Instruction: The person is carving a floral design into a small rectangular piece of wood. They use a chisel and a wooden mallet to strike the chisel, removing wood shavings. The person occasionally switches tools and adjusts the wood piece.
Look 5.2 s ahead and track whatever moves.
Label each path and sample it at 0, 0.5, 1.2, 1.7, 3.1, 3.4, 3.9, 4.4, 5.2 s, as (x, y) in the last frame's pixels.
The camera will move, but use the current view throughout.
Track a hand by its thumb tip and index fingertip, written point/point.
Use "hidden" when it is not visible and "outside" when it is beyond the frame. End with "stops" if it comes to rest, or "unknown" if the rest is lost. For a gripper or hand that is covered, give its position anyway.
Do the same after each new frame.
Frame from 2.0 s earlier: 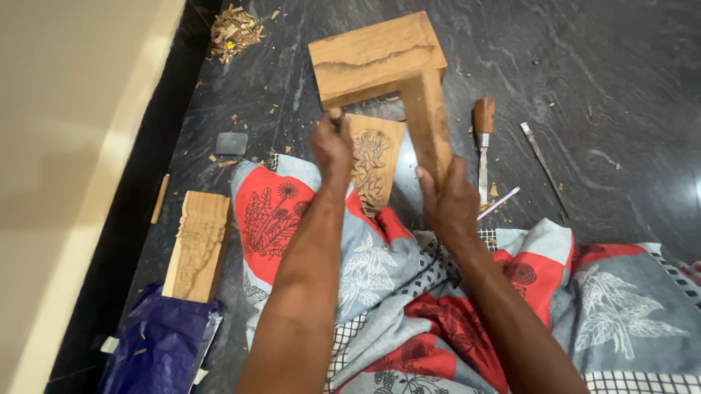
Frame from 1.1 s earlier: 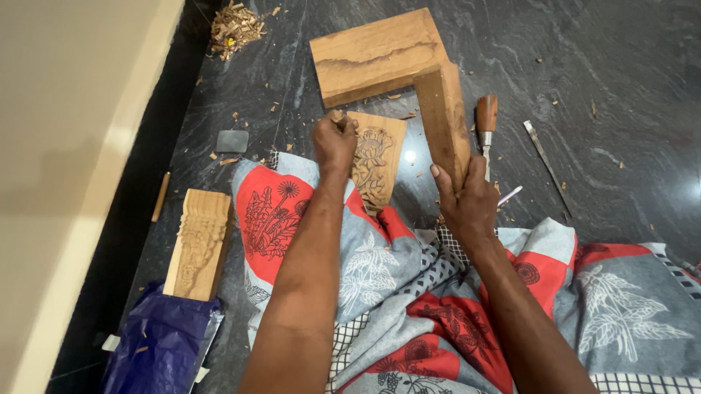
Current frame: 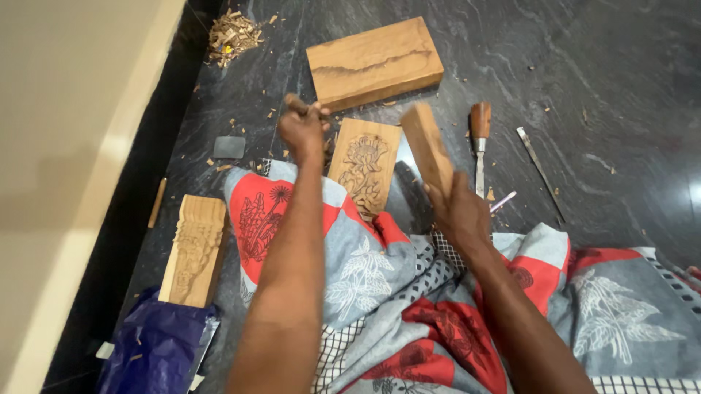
wooden block mallet: (432, 156) (436, 175) (372, 45) (362, 38) (370, 23) (380, 30) (387, 40) (386, 34) (382, 52)
small narrow carving chisel: (307, 111) (342, 112) (354, 102) (356, 103) (364, 101) (366, 101) (353, 96) (358, 100) (359, 103)
left hand: (317, 108)/(318, 113) (351, 124)/(347, 116) (352, 117)/(361, 105) (358, 118)/(362, 111) (362, 117)/(367, 112) (364, 118)/(370, 111) (357, 106)/(358, 101) (360, 112)/(364, 107) (349, 114)/(361, 108)
right hand: (426, 187)/(451, 187) (433, 194)/(453, 200) (386, 75)/(403, 39) (375, 58)/(385, 22) (379, 52)/(390, 11) (384, 51)/(394, 27) (403, 62)/(412, 30) (403, 58)/(413, 20) (401, 67)/(408, 36)

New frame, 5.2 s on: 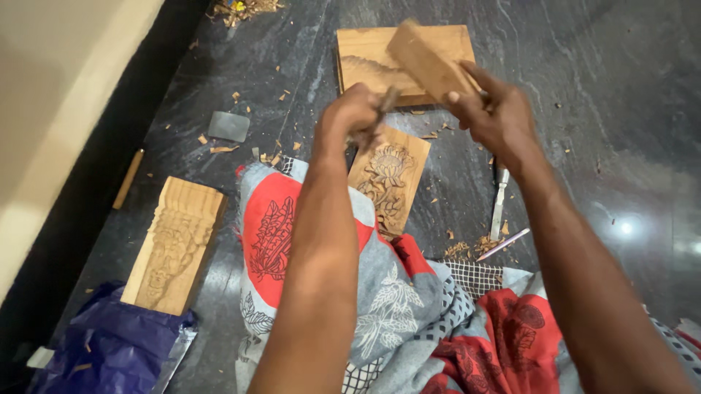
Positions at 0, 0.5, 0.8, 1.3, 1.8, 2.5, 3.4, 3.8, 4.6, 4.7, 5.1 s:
wooden block mallet: (436, 71) (467, 230) (457, 229) (444, 223) (442, 222) (461, 241) (473, 263) (465, 245) (468, 242) stops
small narrow carving chisel: (382, 113) (336, 74) (345, 93) (352, 94) (363, 94) (387, 178) (405, 109) (422, 129) (413, 167) stops
small wood piece with flower carving: (387, 180) (387, 180) (387, 180) (387, 180) (387, 180) (394, 196) (405, 212) stops
left hand: (369, 122)/(383, 118) (344, 82)/(347, 76) (354, 100)/(356, 91) (358, 94)/(361, 90) (377, 99)/(377, 101) (402, 226)/(375, 165) (424, 115)/(421, 112) (446, 113)/(440, 111) (428, 164)/(428, 146) (431, 173)/(428, 154) (424, 179)/(423, 164)
right hand: (455, 95)/(465, 61) (456, 256)/(458, 253) (447, 253)/(447, 253) (432, 257)/(455, 248) (428, 258)/(460, 238) (451, 258)/(453, 260) (465, 280)/(458, 281) (456, 265)/(449, 267) (460, 263)/(453, 266) stops

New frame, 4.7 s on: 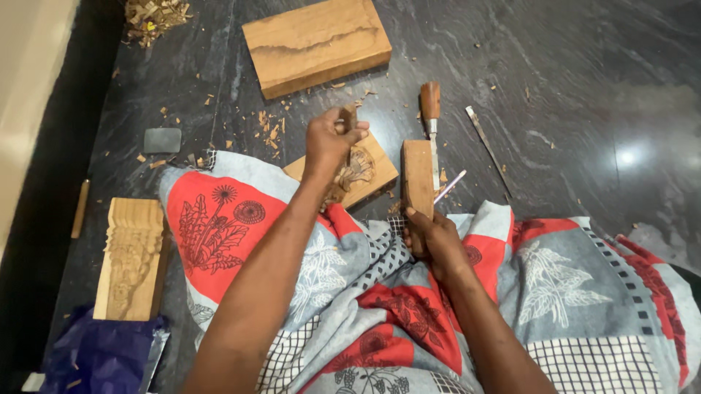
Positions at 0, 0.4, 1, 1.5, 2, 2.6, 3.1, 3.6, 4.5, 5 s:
wooden block mallet: (418, 192) (419, 192) (418, 192) (419, 193) (420, 192) (419, 191) (390, 106) (475, 78) (450, 74) (482, 78)
small narrow carving chisel: (350, 128) (348, 129) (358, 133) (347, 130) (352, 129) (354, 131) (369, 135) (352, 132) stops
left hand: (364, 130)/(358, 112) (357, 137)/(353, 122) (365, 141)/(365, 128) (356, 141)/(353, 129) (361, 144)/(361, 138) (365, 144)/(367, 135) (374, 150)/(371, 149) (362, 145)/(362, 138) stops
right hand: (410, 210)/(407, 215) (411, 212)/(409, 218) (409, 210)/(408, 214) (409, 211)/(414, 218) (409, 211)/(414, 218) (406, 207)/(411, 215) (441, 121)/(436, 94) (457, 143)/(487, 119) (446, 141)/(476, 111) (453, 137)/(489, 107)

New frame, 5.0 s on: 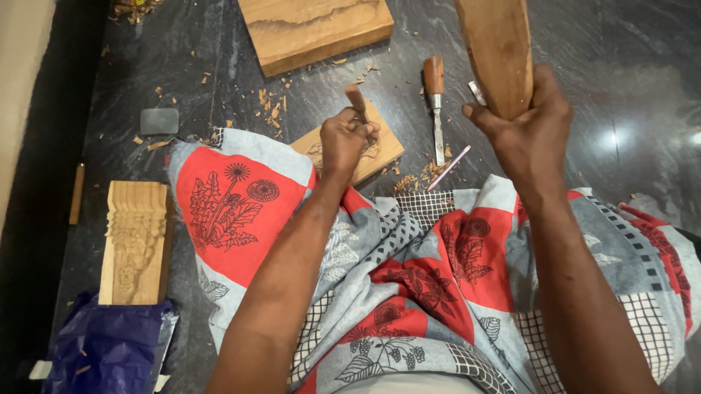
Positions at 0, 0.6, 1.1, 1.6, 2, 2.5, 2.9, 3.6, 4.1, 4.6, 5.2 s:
wooden block mallet: (498, 46) (463, 61) (431, 162) (425, 159) (426, 164) (425, 163) (424, 165) (472, 81) (501, 107) (515, 91) (478, 74)
small narrow carving chisel: (360, 112) (348, 112) (334, 90) (346, 92) (354, 108) (357, 116) (359, 119) (372, 131) (346, 124) (360, 123) (354, 122)
left hand: (370, 125)/(372, 118) (365, 119)/(363, 115) (345, 97)/(345, 91) (359, 99)/(350, 86) (361, 106)/(354, 100) (364, 113)/(360, 105) (371, 116)/(365, 114) (382, 131)/(380, 133) (357, 121)/(355, 116) (369, 126)/(373, 119) (367, 117)/(367, 106)
right hand: (468, 108)/(504, 76) (453, 127)/(479, 98) (423, 200)/(443, 191) (418, 180)/(439, 160) (426, 213)/(448, 189) (424, 213)/(447, 192) (421, 215)/(447, 192) (441, 168)/(477, 135) (473, 167)/(502, 161) (482, 159)/(514, 149) (453, 137)/(495, 125)

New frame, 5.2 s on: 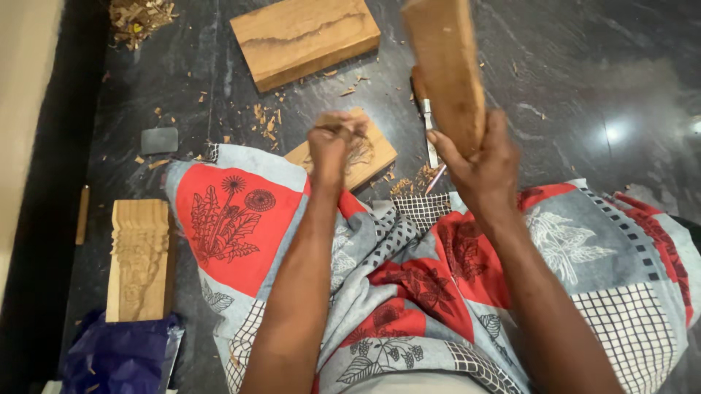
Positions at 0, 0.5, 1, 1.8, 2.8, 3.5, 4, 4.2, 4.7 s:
wooden block mallet: (448, 74) (475, 84) (478, 74) (465, 99) (458, 101) (402, 126) (441, 115) (460, 123) (449, 124)
small narrow carving chisel: (340, 130) (344, 125) (346, 124) (326, 116) (344, 123) (365, 140) (321, 119) (319, 122) (341, 125)
left hand: (352, 125)/(351, 114) (354, 128)/(353, 114) (356, 128)/(355, 114) (337, 114)/(335, 98) (355, 127)/(354, 120) (370, 136)/(371, 140) (332, 114)/(330, 108) (330, 113)/(324, 107) (353, 128)/(354, 117)
right hand: (431, 136)/(470, 121) (453, 145)/(486, 140) (452, 139)/(489, 130) (452, 144)/(475, 144) (447, 148)/(466, 150) (416, 172)/(451, 150) (431, 168)/(465, 158) (451, 167)/(475, 163) (443, 167)/(464, 166)

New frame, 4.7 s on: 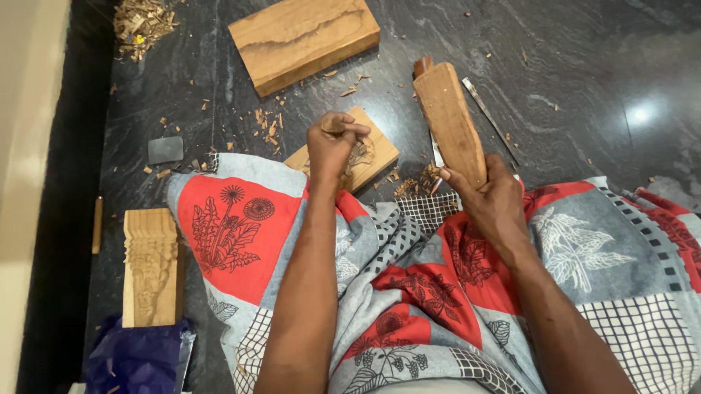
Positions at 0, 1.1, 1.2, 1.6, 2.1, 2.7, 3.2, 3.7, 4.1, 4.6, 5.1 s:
wooden block mallet: (451, 126) (509, 60) (540, 63) (385, 95) (439, 104) (446, 113) (495, 54) (468, 103) (459, 108) (455, 95) (466, 75)
small narrow carving chisel: (341, 128) (341, 120) (340, 119) (355, 129) (324, 124) (339, 125) (346, 126) (318, 129) (338, 125) (343, 121) (348, 123)
left hand: (353, 131)/(353, 119) (350, 124)/(349, 110) (349, 123)/(351, 110) (358, 138)/(363, 133) (339, 120)/(336, 113) (351, 129)/(350, 119) (355, 133)/(359, 127) (336, 124)/(327, 119) (349, 128)/(347, 114) (351, 129)/(351, 109) (356, 130)/(358, 113)
right hand: (444, 172)/(469, 170) (474, 127)/(523, 111) (485, 125)/(537, 105) (398, 150)/(438, 114) (427, 160)/(462, 153) (441, 168)/(474, 165) (451, 114)/(501, 98) (454, 159)/(490, 155) (452, 165)/(489, 161) (448, 161)/(484, 154) (450, 146)/(491, 134)

